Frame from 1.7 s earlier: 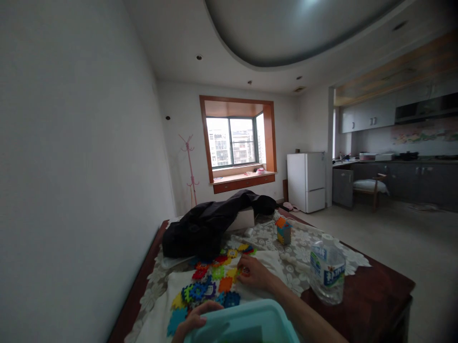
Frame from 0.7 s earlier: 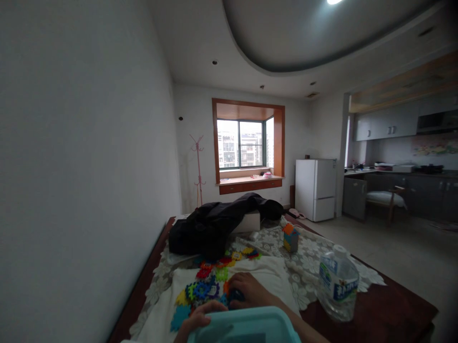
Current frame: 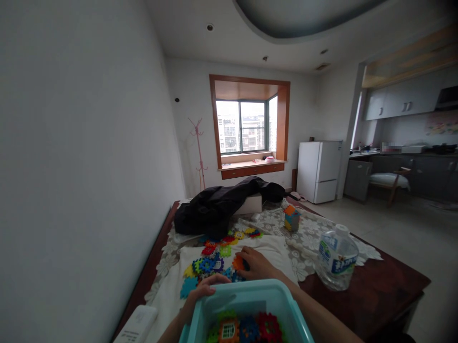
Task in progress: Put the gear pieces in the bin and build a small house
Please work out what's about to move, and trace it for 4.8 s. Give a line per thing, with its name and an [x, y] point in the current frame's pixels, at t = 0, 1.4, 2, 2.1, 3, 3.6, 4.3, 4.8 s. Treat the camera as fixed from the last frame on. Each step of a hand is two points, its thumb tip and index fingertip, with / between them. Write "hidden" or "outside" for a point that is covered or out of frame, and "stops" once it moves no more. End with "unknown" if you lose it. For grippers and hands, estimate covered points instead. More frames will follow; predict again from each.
left hand: [212, 290]/[225, 284] [212, 294]/[227, 287] [212, 292]/[226, 286] [212, 292]/[226, 286] [213, 292]/[226, 286] [198, 265]/[204, 270] [207, 279]/[207, 266] [209, 274]/[214, 264]
right hand: [239, 274]/[236, 259] [251, 278]/[233, 269] [250, 258]/[247, 252] [249, 260]/[246, 255] [247, 269]/[244, 259] [253, 260]/[252, 252] [227, 285]/[217, 272] [229, 279]/[224, 269]

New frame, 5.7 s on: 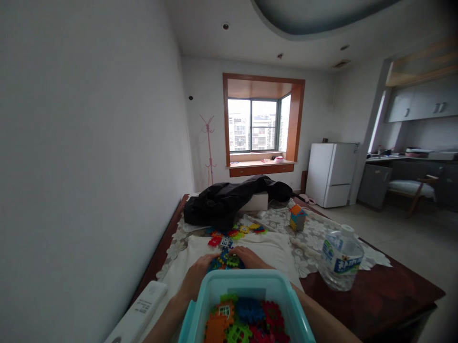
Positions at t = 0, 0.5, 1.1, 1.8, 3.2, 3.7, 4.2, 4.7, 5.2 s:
lime green gear piece: [224, 260] [240, 252] [251, 238] hidden hidden hidden hidden hidden hidden
teal gear piece: hidden hidden hidden [242, 263] [250, 254] [257, 289] hidden hidden hidden
solid yellow gear piece: hidden hidden hidden hidden hidden [235, 252] [239, 250] [243, 249] [261, 285]
left hand: [218, 271]/[221, 256] [235, 249]/[239, 242] [235, 271]/[240, 265] [227, 254]/[228, 242] [222, 249]/[220, 246] [220, 257]/[220, 252] [222, 245]/[220, 246] [222, 241]/[219, 241] [233, 261]/[236, 263]
right hand: [233, 270]/[224, 256] [238, 255]/[231, 247] [244, 244]/[241, 242] [238, 245]/[237, 234] [247, 246]/[245, 241] [246, 241]/[241, 242] [240, 256]/[227, 242] [243, 250]/[243, 246] [253, 241]/[249, 246]

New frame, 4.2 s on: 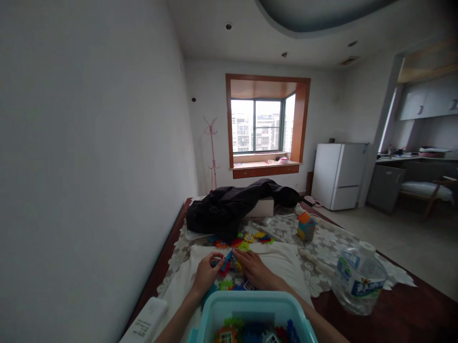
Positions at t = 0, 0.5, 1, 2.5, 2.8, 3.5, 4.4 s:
solid yellow gear piece: [245, 266] [249, 264] outside stops
left hand: [227, 259]/[224, 258] [227, 256]/[223, 254] [240, 283]/[242, 283] [231, 227]/[233, 231] [237, 231]/[237, 235] [241, 231]/[239, 231] [231, 255]/[230, 246]
right hand: [245, 271]/[232, 254] [249, 265]/[249, 260] [261, 257]/[256, 262] [248, 220]/[241, 232] [233, 234]/[231, 237] [238, 239]/[234, 233] [244, 252]/[244, 249]

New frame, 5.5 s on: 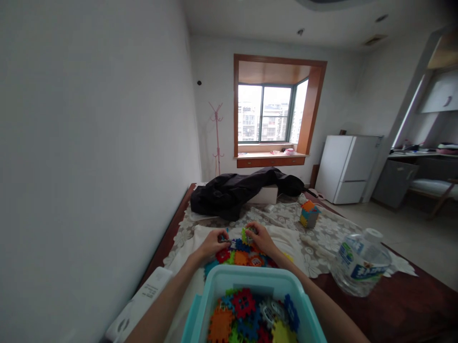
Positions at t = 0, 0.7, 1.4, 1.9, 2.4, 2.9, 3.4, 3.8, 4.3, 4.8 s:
green window gear piece: [246, 236] [251, 229] [258, 221] outside stops
gray window gear piece: [225, 239] [226, 236] [228, 232] outside stops
red window gear piece: [223, 255] [227, 244] [232, 234] [225, 301] stops
yellow window gear piece: hidden hidden [250, 244] [250, 244] [247, 243] [254, 231] [249, 231] [247, 237] [245, 261] [242, 298]
blue window gear piece: hidden hidden [241, 245] [241, 245] [240, 243] [239, 242] [245, 231] [244, 236] [255, 236] outside
left hand: [230, 244]/[227, 241] [224, 263]/[226, 253] [232, 240]/[230, 234] [235, 233]/[233, 239] [242, 253]/[245, 239] [243, 249]/[242, 234] [242, 234]/[244, 228] [246, 244]/[244, 241] [239, 243]/[238, 234] [240, 250]/[240, 240]
right hand: [247, 229]/[246, 229] [237, 257]/[235, 255] [256, 216]/[257, 216] [249, 235]/[248, 237] [251, 249]/[247, 240] [256, 236]/[255, 228] [250, 236]/[251, 235] [245, 244]/[247, 240] [261, 238]/[253, 234] [255, 255]/[248, 245]

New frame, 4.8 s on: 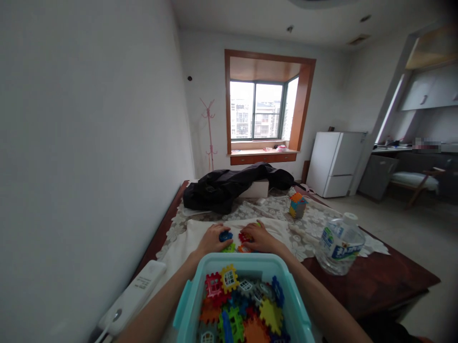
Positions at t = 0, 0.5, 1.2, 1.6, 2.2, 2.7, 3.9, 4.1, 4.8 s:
red window gear piece: [243, 237] [249, 232] [257, 230] [256, 228] [254, 280] [254, 280] hidden hidden hidden
green window gear piece: hidden hidden hidden hidden hidden hidden [231, 250] [231, 250] [236, 237]
left hand: [232, 243]/[232, 233] [223, 227]/[228, 226] [221, 236]/[224, 225] [225, 238]/[225, 226] [224, 239]/[222, 232] [223, 235]/[221, 229] [221, 236]/[219, 242] [214, 252]/[216, 243] [236, 246]/[236, 231]
right hand: [246, 246]/[240, 237] [251, 228]/[248, 227] [260, 226]/[255, 226] [259, 225]/[254, 225] [262, 226]/[252, 227] [258, 243]/[259, 233] [256, 235]/[250, 234] [259, 248]/[254, 236] [242, 244]/[237, 233]

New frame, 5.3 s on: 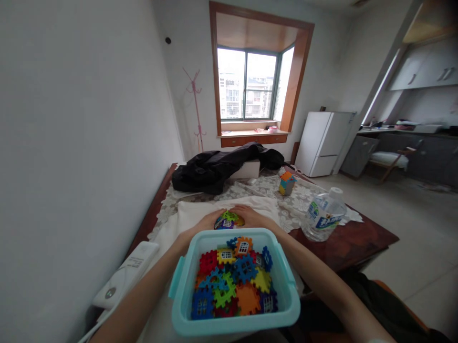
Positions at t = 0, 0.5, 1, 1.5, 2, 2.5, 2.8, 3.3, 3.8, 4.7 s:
green window gear piece: [229, 216] [233, 212] [235, 207] [239, 217] [221, 287] stops
left hand: [227, 235]/[229, 210] [222, 223]/[224, 211] [220, 219]/[222, 214] [219, 215]/[219, 213] [223, 223]/[225, 213] [220, 225]/[224, 212] [219, 223]/[221, 210] [217, 220]/[216, 216] [220, 221]/[219, 216] [224, 230]/[227, 215]
right hand: [234, 230]/[228, 212] [235, 218]/[229, 210] [236, 210]/[233, 208] [250, 211]/[237, 208] [243, 223]/[240, 209] [242, 221]/[240, 212] [241, 219]/[237, 212] [239, 218]/[239, 213] [238, 213]/[242, 209] [232, 223]/[229, 217]

